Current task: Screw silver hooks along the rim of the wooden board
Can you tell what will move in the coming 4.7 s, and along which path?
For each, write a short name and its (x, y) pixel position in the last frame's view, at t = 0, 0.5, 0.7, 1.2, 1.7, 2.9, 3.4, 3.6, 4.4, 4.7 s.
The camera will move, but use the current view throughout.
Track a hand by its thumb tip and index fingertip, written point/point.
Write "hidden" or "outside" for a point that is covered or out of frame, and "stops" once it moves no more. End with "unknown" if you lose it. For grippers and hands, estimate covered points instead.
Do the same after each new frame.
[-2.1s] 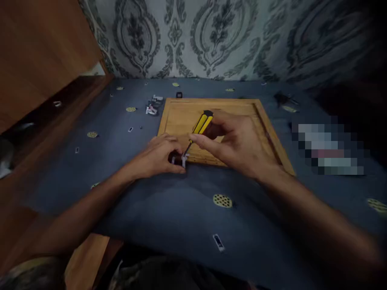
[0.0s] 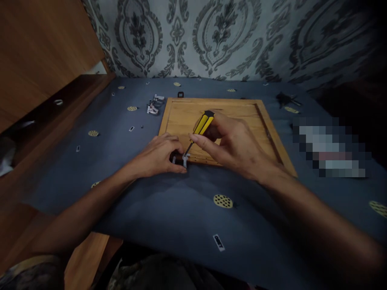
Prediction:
right hand: (183, 136)/(201, 137) (181, 136)/(199, 137) (185, 131)/(204, 133) (186, 130)/(206, 134) (184, 134)/(204, 137) (192, 134)/(204, 139) stops

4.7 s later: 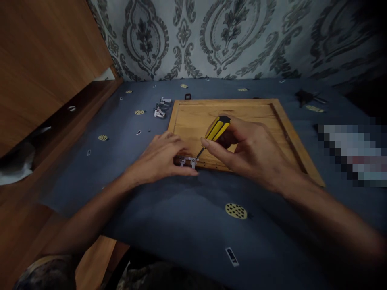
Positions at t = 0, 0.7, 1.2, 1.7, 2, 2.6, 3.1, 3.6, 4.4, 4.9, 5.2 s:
left hand: (196, 170)/(187, 157) (183, 176)/(182, 154) (183, 176)/(178, 163) (185, 175)/(179, 162) (186, 179)/(178, 158) (189, 180)/(187, 159) (184, 177)/(183, 163) (187, 181)/(181, 159) (141, 128)/(148, 128) (148, 132)/(151, 136) (146, 132)/(150, 133)

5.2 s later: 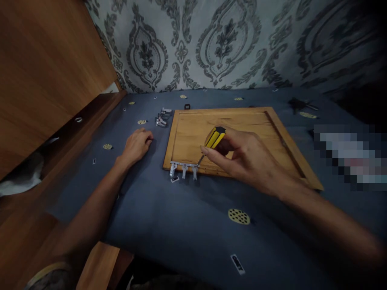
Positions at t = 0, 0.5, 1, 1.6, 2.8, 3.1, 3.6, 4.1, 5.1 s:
yellow and black screwdriver: (211, 144) (211, 144) (212, 144) (210, 143) (211, 143) (210, 143) (211, 143) (216, 138) (211, 142)
left hand: (149, 140)/(152, 142) (148, 139)/(151, 142) (194, 166)/(193, 156) (200, 169)/(204, 157) unknown
right hand: (201, 150)/(214, 154) (201, 149)/(212, 152) (200, 147)/(217, 150) (202, 145)/(220, 151) (204, 145)/(223, 151) (201, 146)/(221, 151) (202, 147)/(219, 148) (206, 143)/(218, 147) (200, 147)/(211, 150)

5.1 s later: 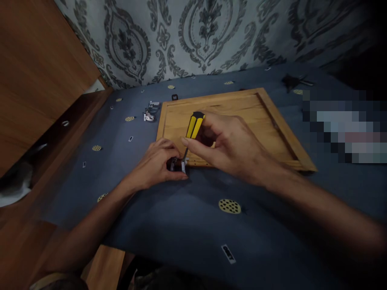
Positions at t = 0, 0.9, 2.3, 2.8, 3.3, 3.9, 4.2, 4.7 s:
left hand: (187, 177)/(184, 163) (187, 175)/(184, 163) (185, 173)/(183, 161) (182, 170)/(183, 162) unknown
right hand: (182, 139)/(193, 140) (169, 141)/(191, 138) (171, 140)/(188, 130) (174, 146)/(188, 134) (172, 141)/(183, 132) (175, 127)/(196, 124) (178, 126)/(197, 125) (175, 129)/(193, 129)

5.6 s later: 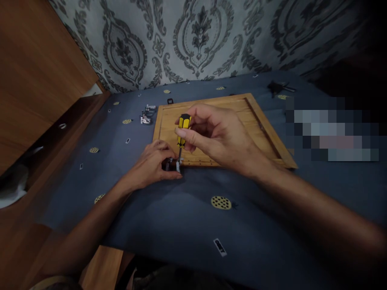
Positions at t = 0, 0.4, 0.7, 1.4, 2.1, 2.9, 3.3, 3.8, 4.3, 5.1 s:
yellow and black screwdriver: (183, 135) (193, 120) (191, 123) (195, 123) (190, 130) (187, 130) (187, 130) (188, 130) (186, 133) (192, 128)
right hand: (165, 137)/(183, 133) (172, 121)/(201, 123) (173, 110)/(194, 120) (181, 114)/(200, 122) (178, 120)/(195, 129) (174, 129)/(185, 127) (174, 127)/(187, 127) (173, 128)/(187, 127) (169, 135)/(189, 129) (170, 124)/(196, 123)

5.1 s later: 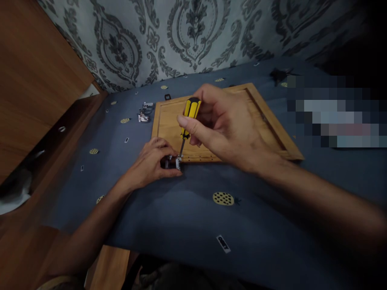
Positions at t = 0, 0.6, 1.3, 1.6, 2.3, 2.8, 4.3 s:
yellow and black screwdriver: (188, 122) (184, 127) (183, 130) (180, 131) (187, 118) (186, 126) (183, 122)
right hand: (165, 120)/(192, 117) (168, 126)/(186, 123) (164, 133)/(186, 127) (168, 133)/(177, 130) (164, 118)/(187, 119) (161, 124)/(186, 125) (161, 128)/(191, 129)

